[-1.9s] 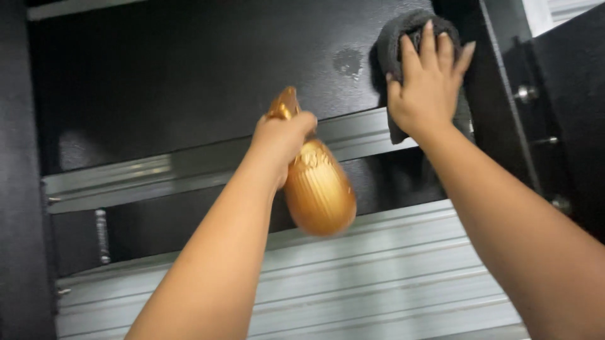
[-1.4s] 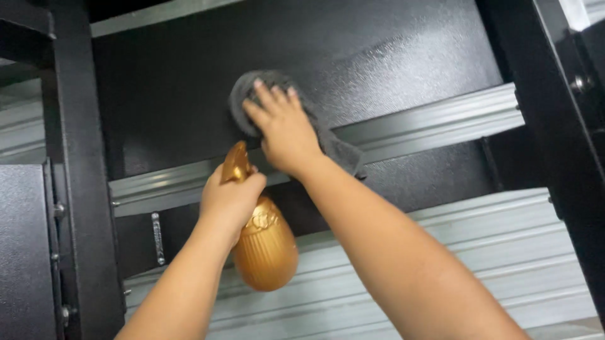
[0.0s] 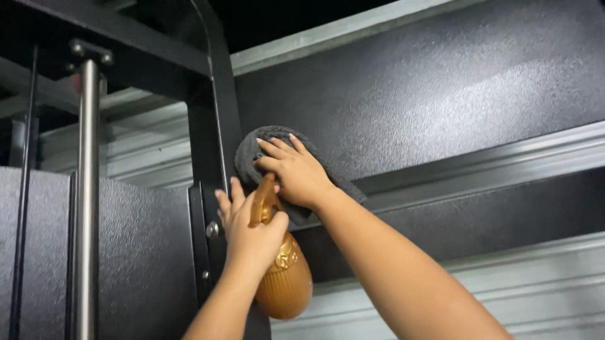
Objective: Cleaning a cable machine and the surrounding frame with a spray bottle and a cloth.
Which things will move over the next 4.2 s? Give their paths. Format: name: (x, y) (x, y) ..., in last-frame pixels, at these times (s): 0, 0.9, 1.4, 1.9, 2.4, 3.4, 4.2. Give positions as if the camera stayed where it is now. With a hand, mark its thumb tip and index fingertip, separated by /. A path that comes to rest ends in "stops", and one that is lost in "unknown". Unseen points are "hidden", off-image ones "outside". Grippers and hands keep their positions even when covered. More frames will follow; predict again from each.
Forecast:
gold spray bottle: (280, 260) (334, 233) (357, 235) (361, 236) (334, 257) (277, 309) (320, 317)
dark gray cloth: (284, 168) (465, 75) (519, 83) (494, 138) (429, 158) (292, 230) (333, 215)
left hand: (282, 215)/(275, 186) (326, 187)/(323, 163) (351, 195)/(346, 170) (356, 194)/(351, 169) (330, 210)/(327, 188) (271, 269)/(267, 245) (313, 274)/(306, 247)
right hand: (273, 188)/(257, 165) (456, 67)/(452, 40) (508, 71)/(518, 41) (467, 127)/(493, 104) (410, 172)/(418, 142) (281, 243)/(274, 213) (314, 237)/(307, 206)

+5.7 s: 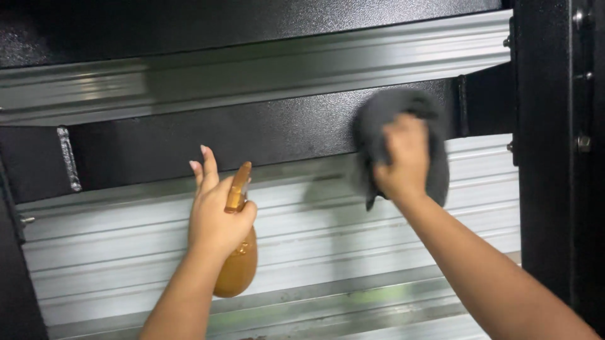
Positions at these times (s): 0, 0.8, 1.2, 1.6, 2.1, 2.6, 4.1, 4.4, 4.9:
gold spray bottle: (238, 248) (205, 275) (209, 271) (225, 258) (229, 259) (203, 259) (257, 280) (253, 286) (226, 296)
dark gray cloth: (402, 142) (346, 145) (272, 146) (258, 161) (345, 160) (343, 149) (423, 132) (427, 128) (332, 149)
left hand: (249, 202)/(248, 180) (210, 228)/(210, 203) (205, 222)/(204, 195) (225, 203)/(221, 176) (232, 204)/(232, 183) (204, 204)/(200, 184) (266, 233)/(268, 212) (261, 236)/(262, 215) (231, 248)/(227, 228)
right hand: (386, 157)/(387, 130) (284, 133)/(289, 111) (211, 155)/(210, 122) (212, 170)/(215, 144) (303, 174)/(317, 141) (337, 168)/(331, 165) (457, 101)/(436, 107) (463, 93)/(446, 96) (359, 120)/(346, 114)

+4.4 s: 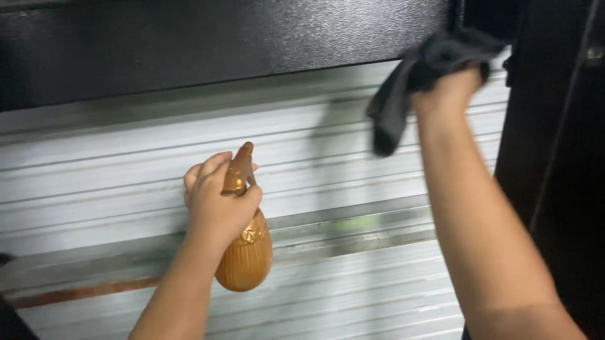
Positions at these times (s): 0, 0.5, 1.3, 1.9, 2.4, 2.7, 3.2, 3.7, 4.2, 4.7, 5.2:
gold spray bottle: (246, 236) (220, 246) (221, 309) (267, 311) outside outside outside outside outside outside outside
dark gray cloth: (425, 77) (326, 101) (251, 139) (281, 185) (282, 182) (285, 227) outside outside outside outside outside
left hand: (252, 188)/(253, 168) (223, 200)/(218, 181) (220, 254)/(215, 225) (263, 263)/(259, 238) (266, 299)/(264, 275) (270, 324)/(267, 294) outside outside outside outside outside
right hand: (467, 37)/(448, 40) (354, 68)/(341, 61) (260, 108)/(247, 106) (280, 168)/(271, 165) (286, 152)/(281, 151) (293, 200)/(280, 206) outside outside outside outside outside

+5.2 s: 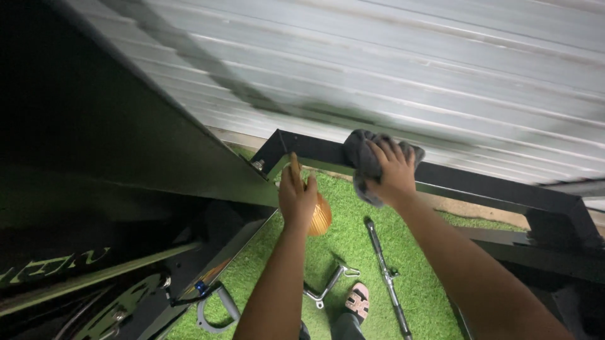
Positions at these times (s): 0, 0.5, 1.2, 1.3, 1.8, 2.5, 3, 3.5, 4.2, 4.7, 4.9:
gold spray bottle: (316, 208) (308, 249) (355, 235) (359, 230) (359, 235) (359, 233) (350, 236) (346, 241) (336, 237) stops
dark gray cloth: (376, 162) (271, 159) (502, 206) (537, 217) (459, 203) outside (479, 198) (415, 184) (569, 220) (464, 196) (387, 176)
left hand: (313, 174)/(294, 161) (301, 227)/(270, 211) (365, 210)/(361, 182) (371, 208)/(370, 180) (381, 210)/(383, 186) (380, 213)/(381, 190) (373, 213)/(369, 178) (366, 214)/(359, 178) (355, 213)/(353, 180) (354, 208)/(356, 175) (349, 213)/(343, 182)
right hand: (367, 183)/(370, 141) (279, 178)/(249, 153) (496, 226)/(504, 192) (525, 233)/(544, 202) (445, 225)/(455, 187) outside (468, 184)/(475, 192) (410, 182)/(409, 174) (574, 206)/(569, 214) (462, 184)/(468, 187) (386, 167)/(390, 169)

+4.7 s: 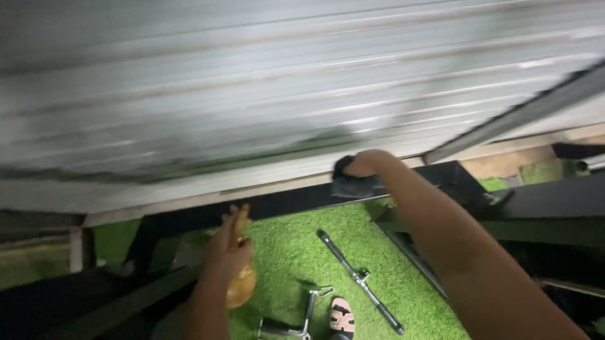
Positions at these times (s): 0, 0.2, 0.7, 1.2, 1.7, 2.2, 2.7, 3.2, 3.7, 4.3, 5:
gold spray bottle: (241, 274) (240, 277) (212, 309) (225, 309) (266, 308) (260, 313) (239, 334) (229, 338) outside (263, 331) (390, 288)
dark gray cloth: (352, 179) (279, 192) (157, 213) (243, 211) (393, 192) (380, 204) (221, 214) (250, 241) (212, 243) (257, 206) (472, 176)
left hand: (250, 239)/(239, 207) (243, 248)/(225, 222) (204, 291)/(178, 273) (215, 289)/(195, 274) (264, 282)/(245, 262) (256, 291)/(238, 270) (227, 311)/(209, 292) (216, 313)/(201, 298) (211, 321)/(193, 301) (251, 312)/(229, 289) (381, 265)/(366, 242)
right hand: (343, 171)/(353, 170) (272, 185)/(282, 183) (159, 233)/(138, 208) (249, 227)/(214, 221) (395, 193)/(404, 177) (406, 200)/(388, 193) (231, 209)/(221, 208) (251, 242)/(247, 237) (210, 247)/(210, 243) (265, 230)/(236, 203) (452, 194)/(446, 184)

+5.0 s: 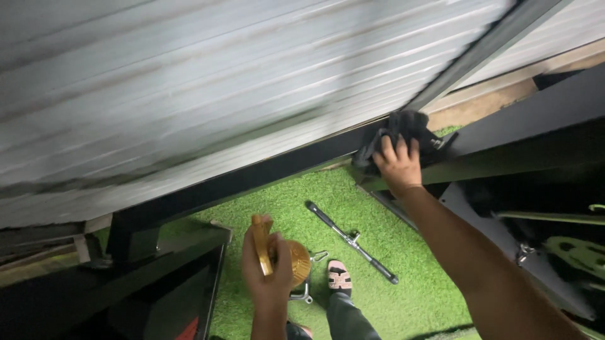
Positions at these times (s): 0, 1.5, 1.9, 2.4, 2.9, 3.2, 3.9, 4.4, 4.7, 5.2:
gold spray bottle: (288, 258) outside outside hidden hidden hidden hidden hidden hidden hidden
dark gray cloth: (399, 142) (209, 211) outside hidden hidden hidden hidden hidden hidden hidden
left hand: (280, 239)/(266, 220) (158, 328)/(84, 296) unknown
right hand: (382, 162)/(377, 153) (225, 235)/(204, 166) outside unknown

